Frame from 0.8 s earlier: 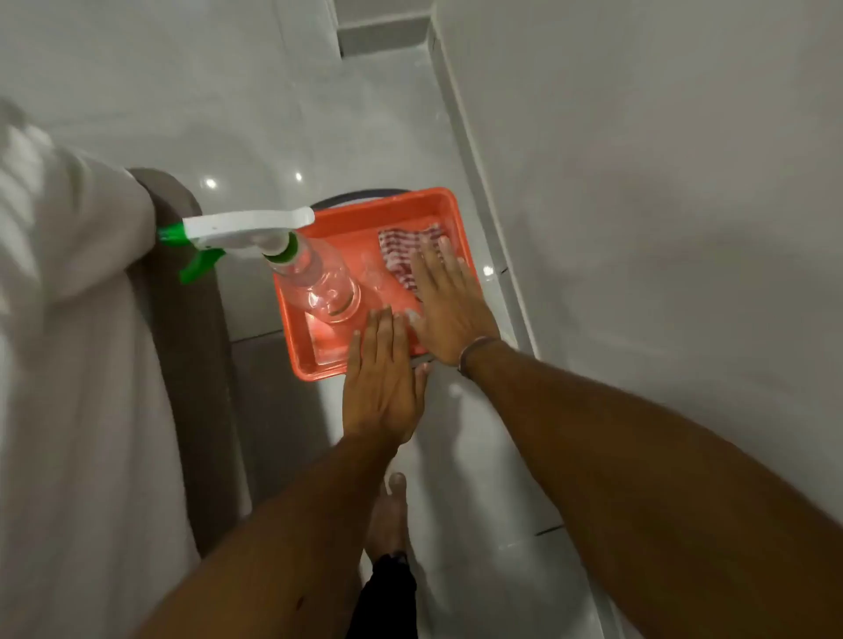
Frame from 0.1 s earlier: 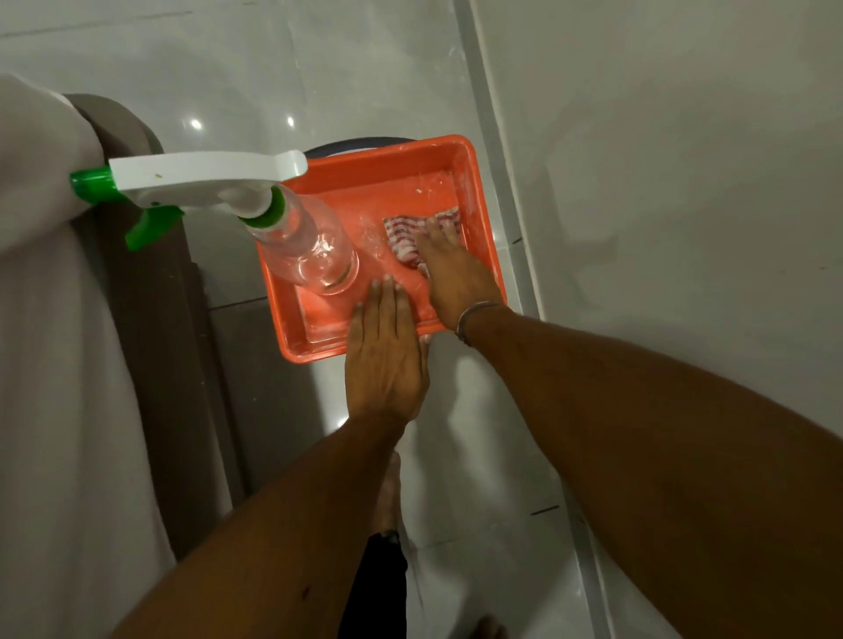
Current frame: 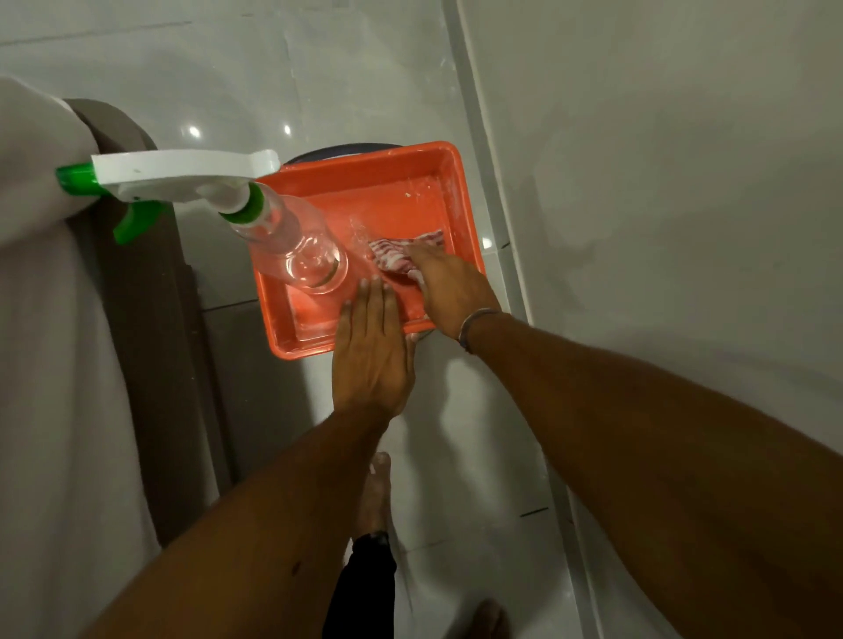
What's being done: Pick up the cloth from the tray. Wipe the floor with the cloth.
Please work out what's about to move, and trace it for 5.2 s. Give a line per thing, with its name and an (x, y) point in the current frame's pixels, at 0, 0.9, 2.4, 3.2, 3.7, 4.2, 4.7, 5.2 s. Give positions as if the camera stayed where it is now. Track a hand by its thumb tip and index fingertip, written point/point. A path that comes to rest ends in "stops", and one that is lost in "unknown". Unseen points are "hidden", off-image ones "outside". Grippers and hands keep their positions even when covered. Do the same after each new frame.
red and white checkered cloth: (407, 256) (491, 458) (526, 485) (499, 373) (535, 527) (503, 391) (528, 504) (502, 387)
left hand: (405, 331)/(378, 291) (463, 495)/(435, 456) (462, 457)/(448, 425) stops
right hand: (418, 271)/(405, 243) (509, 481)/(499, 449) (523, 502)/(536, 478) (496, 392)/(507, 368) (530, 539)/(539, 518) (499, 410)/(511, 385) (523, 520)/(533, 492) (497, 408)/(509, 383)

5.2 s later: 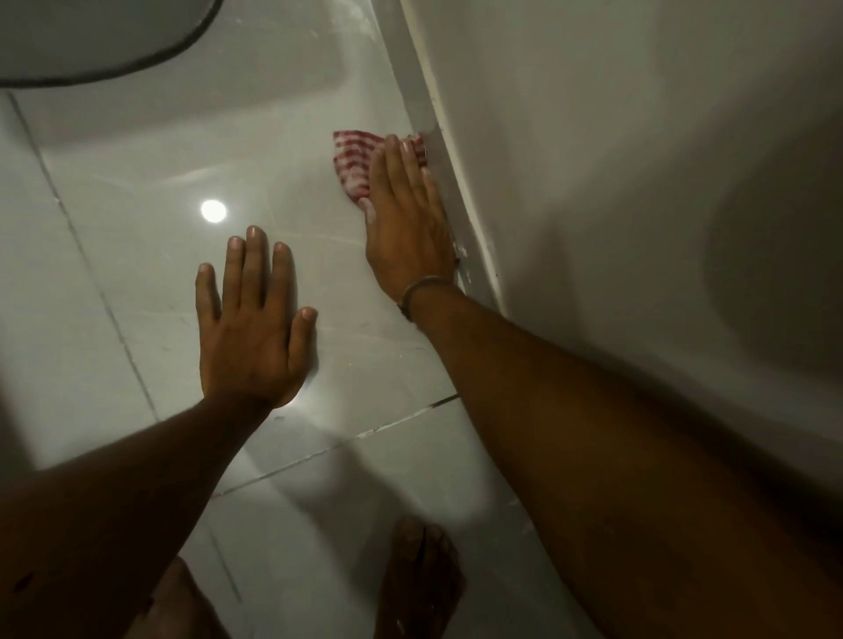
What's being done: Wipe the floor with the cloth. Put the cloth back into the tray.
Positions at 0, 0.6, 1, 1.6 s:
red and white checkered cloth: (373, 163) (477, 462) (517, 536) hidden
left hand: (302, 305)/(267, 244) (290, 326)/(256, 268) (164, 506)/(112, 379) unknown
right hand: (369, 207)/(387, 155) (490, 495)/(493, 451) (505, 551)/(470, 506) unknown

